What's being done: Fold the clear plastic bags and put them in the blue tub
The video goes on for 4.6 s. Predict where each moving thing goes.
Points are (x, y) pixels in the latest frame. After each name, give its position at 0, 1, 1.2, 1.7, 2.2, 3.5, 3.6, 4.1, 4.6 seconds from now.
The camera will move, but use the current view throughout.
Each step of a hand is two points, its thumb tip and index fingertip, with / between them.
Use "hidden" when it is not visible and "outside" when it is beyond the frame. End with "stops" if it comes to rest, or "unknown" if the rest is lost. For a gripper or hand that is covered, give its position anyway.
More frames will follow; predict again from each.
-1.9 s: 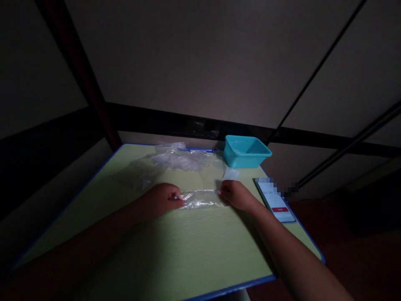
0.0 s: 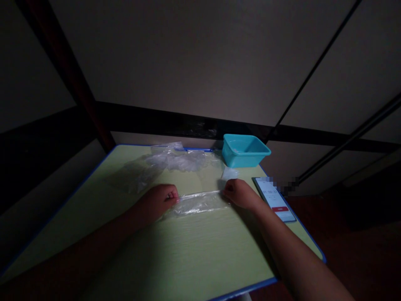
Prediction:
left hand: (178, 201)/(175, 204) (178, 200)/(173, 203) (178, 199)/(173, 203) (187, 205)/(197, 197) (183, 205)/(193, 200) (186, 213)/(194, 200) (187, 212)/(193, 201) (186, 211)/(192, 198) (186, 211)/(191, 197)
right hand: (226, 193)/(226, 196) (227, 191)/(227, 194) (227, 191)/(227, 194) (226, 191)/(226, 192) (225, 190)/(226, 192) (192, 234)/(192, 196) (186, 249)/(188, 206) (201, 218)/(218, 190) (198, 211)/(202, 186)

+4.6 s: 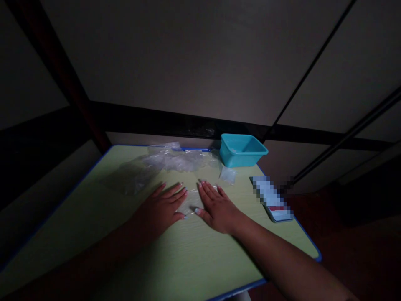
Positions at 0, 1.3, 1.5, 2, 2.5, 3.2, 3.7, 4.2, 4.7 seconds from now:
left hand: (184, 212)/(189, 197) (190, 235)/(199, 213) (190, 240)/(199, 213) (189, 237)/(198, 212) (188, 232)/(195, 212) (178, 213)/(171, 206) (174, 214)/(166, 210) (169, 213)/(164, 211) (162, 214)/(160, 211)
right hand: (196, 211)/(199, 186) (195, 216)/(194, 192) unknown

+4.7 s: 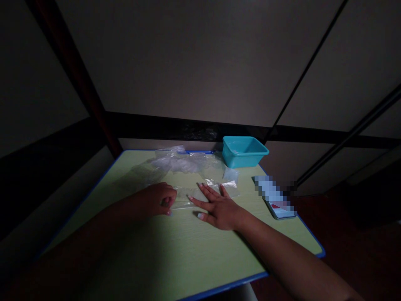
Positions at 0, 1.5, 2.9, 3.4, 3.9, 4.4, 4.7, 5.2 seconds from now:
left hand: (170, 211)/(168, 208) (181, 201)/(187, 183) (198, 222)/(200, 197) (197, 221)/(192, 196) (193, 210)/(191, 191) (190, 211)/(196, 193) (189, 210)/(189, 192) (188, 211)/(187, 191)
right hand: (197, 218)/(190, 199) (196, 220)/(196, 190) (197, 220)/(196, 191) (196, 219)/(197, 189) (196, 216)/(197, 189) (193, 226)/(195, 192) (194, 227)/(195, 193) (205, 210)/(208, 186)

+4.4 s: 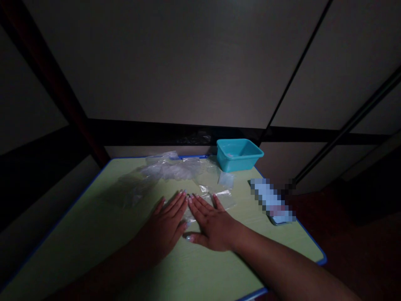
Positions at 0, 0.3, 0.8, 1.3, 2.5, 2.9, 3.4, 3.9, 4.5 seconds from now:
clear plastic bag: (190, 211) (190, 211) (192, 209) (199, 208) (201, 206) stops
left hand: (184, 222)/(190, 202) (183, 221)/(182, 201) (181, 223)/(180, 200) (188, 231)/(198, 210) (188, 236)/(200, 217) (188, 237)/(200, 217) (190, 245)/(201, 221) (191, 249)/(202, 222) (191, 252)/(202, 221)
right hand: (186, 240)/(189, 201) (187, 242)/(189, 203) (199, 221)/(202, 193) (224, 182)/(224, 174) (223, 196)/(229, 197) (222, 199)/(227, 197) (221, 197)/(227, 195) (221, 200)/(225, 198) (218, 190)/(223, 193)

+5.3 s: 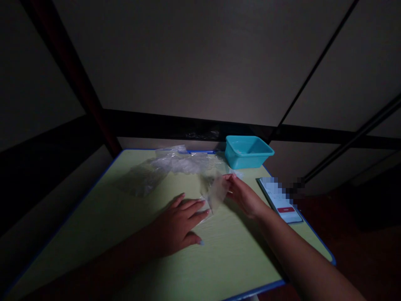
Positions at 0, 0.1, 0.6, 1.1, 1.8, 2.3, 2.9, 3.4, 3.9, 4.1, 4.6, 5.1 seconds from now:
clear plastic bag: (212, 199) (212, 199) (210, 199) (209, 199) (207, 199) (204, 197) (200, 197) (203, 197) (198, 201) (195, 202) (192, 205) (192, 206)
left hand: (199, 242)/(211, 214) (199, 242)/(210, 213) (199, 242)/(210, 213) (200, 241)/(210, 213) (198, 240)/(207, 212) (198, 238)/(205, 214) (200, 237)/(205, 213) (200, 237)/(208, 210) (201, 237)/(208, 214) (202, 237)/(207, 215) (202, 234)/(208, 210) (186, 188)/(189, 200)
right hand: (231, 176)/(221, 181) (227, 180)/(216, 181) (219, 187)/(208, 188) (220, 187)/(207, 183) (213, 193)/(202, 189) (202, 207)/(196, 187) (206, 209)/(203, 184) (213, 207)/(209, 183) (208, 204)/(204, 183) (204, 205)/(202, 185) (203, 209)/(200, 186) (207, 211)/(201, 185)

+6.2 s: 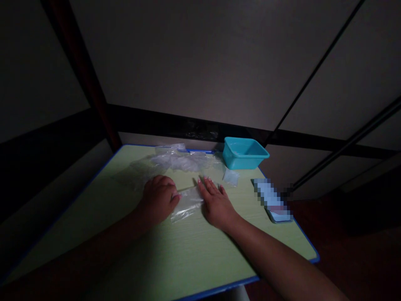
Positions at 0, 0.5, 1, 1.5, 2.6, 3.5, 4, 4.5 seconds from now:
left hand: (178, 195)/(175, 198) (189, 204)/(194, 185) (188, 212)/(196, 192) (189, 211)/(193, 191) (189, 214)/(196, 190) (177, 208)/(196, 192) (186, 210)/(196, 196) (189, 217)/(193, 190)
right hand: (207, 206)/(199, 181) (205, 206)/(198, 182) (204, 206)/(197, 182) (206, 208)/(191, 192) (202, 211)/(187, 202) (207, 208)/(200, 182) (207, 208)/(197, 183) (199, 207)/(194, 206)

